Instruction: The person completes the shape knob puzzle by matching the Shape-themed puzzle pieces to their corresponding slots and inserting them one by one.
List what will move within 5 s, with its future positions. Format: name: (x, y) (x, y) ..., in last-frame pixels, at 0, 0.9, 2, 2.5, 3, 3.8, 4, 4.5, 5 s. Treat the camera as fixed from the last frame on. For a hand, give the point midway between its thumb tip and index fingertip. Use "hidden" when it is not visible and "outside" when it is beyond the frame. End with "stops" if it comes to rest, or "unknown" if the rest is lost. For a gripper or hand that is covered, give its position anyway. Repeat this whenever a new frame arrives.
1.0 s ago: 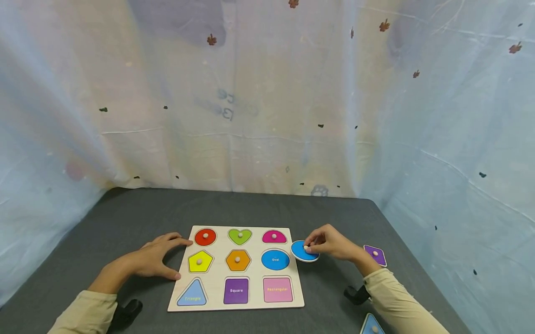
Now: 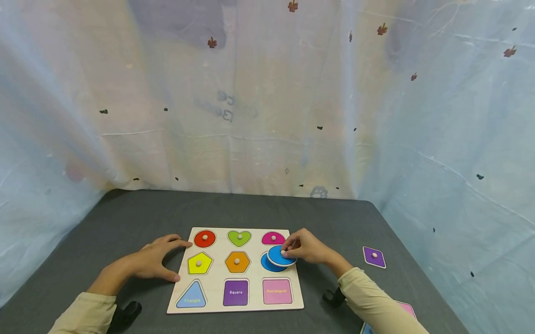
right hand: (279, 255) (272, 260) (275, 257) (287, 252) (306, 247) (345, 258) (351, 265) (365, 289) (367, 313)

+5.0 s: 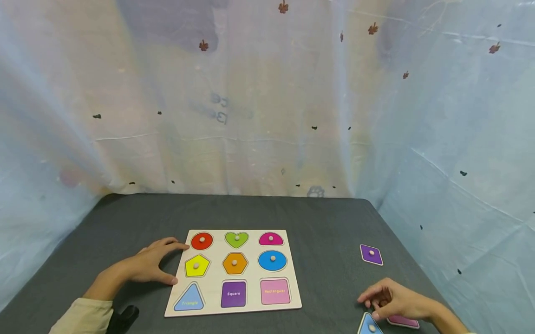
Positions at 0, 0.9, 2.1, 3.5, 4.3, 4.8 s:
light blue triangle puzzle piece: (369, 327) (369, 327) (360, 309) (302, 269) (266, 265) (245, 268)
right hand: (365, 310) (366, 329) (358, 307) (298, 268) (262, 265) (241, 267)

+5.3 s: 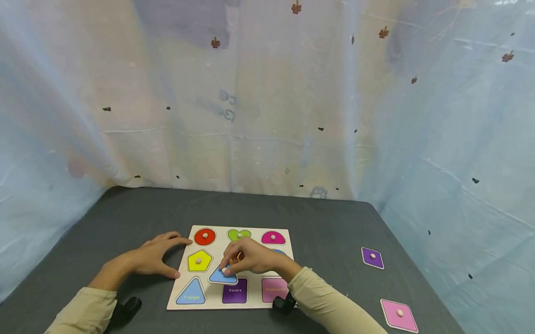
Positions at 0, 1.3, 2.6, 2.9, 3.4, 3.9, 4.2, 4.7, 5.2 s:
light blue triangle puzzle piece: (223, 276) (190, 295) stops
right hand: (218, 274) (184, 294) (184, 295) (185, 295) (184, 295) (188, 289) (195, 284) (210, 278) (226, 276)

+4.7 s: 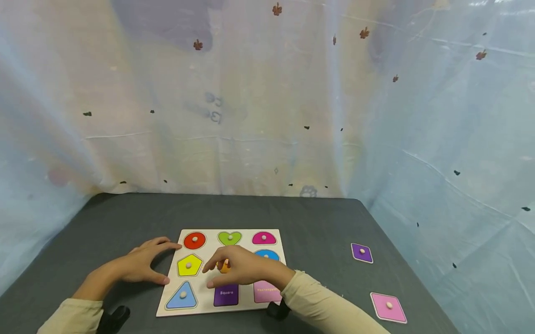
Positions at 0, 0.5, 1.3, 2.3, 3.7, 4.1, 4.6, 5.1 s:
right hand: (201, 281) (217, 278) (249, 268) (288, 253) (336, 241) (347, 243) (359, 247) (362, 252)

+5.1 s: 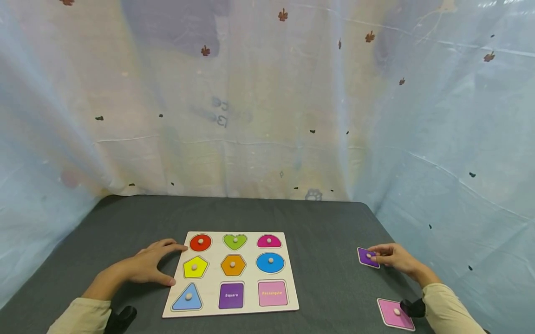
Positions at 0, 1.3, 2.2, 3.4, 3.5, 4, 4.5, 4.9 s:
purple square puzzle piece: (369, 258) (369, 258) (363, 252) (338, 245) (335, 246) (321, 249) (306, 253) (292, 258)
right hand: (369, 256) (367, 258) (361, 251) (335, 245) (333, 246) (319, 248) (303, 254) (288, 257)

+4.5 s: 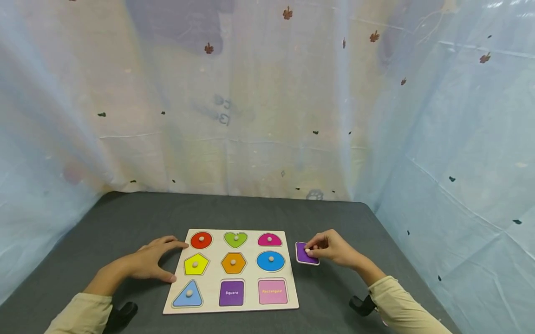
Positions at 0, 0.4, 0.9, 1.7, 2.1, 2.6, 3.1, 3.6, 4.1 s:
purple square puzzle piece: (307, 253) (293, 258) (278, 261) (254, 273) (243, 280) (232, 288) stops
right hand: (303, 253) (289, 257) (274, 263) (250, 274) (238, 281) (226, 289) stops

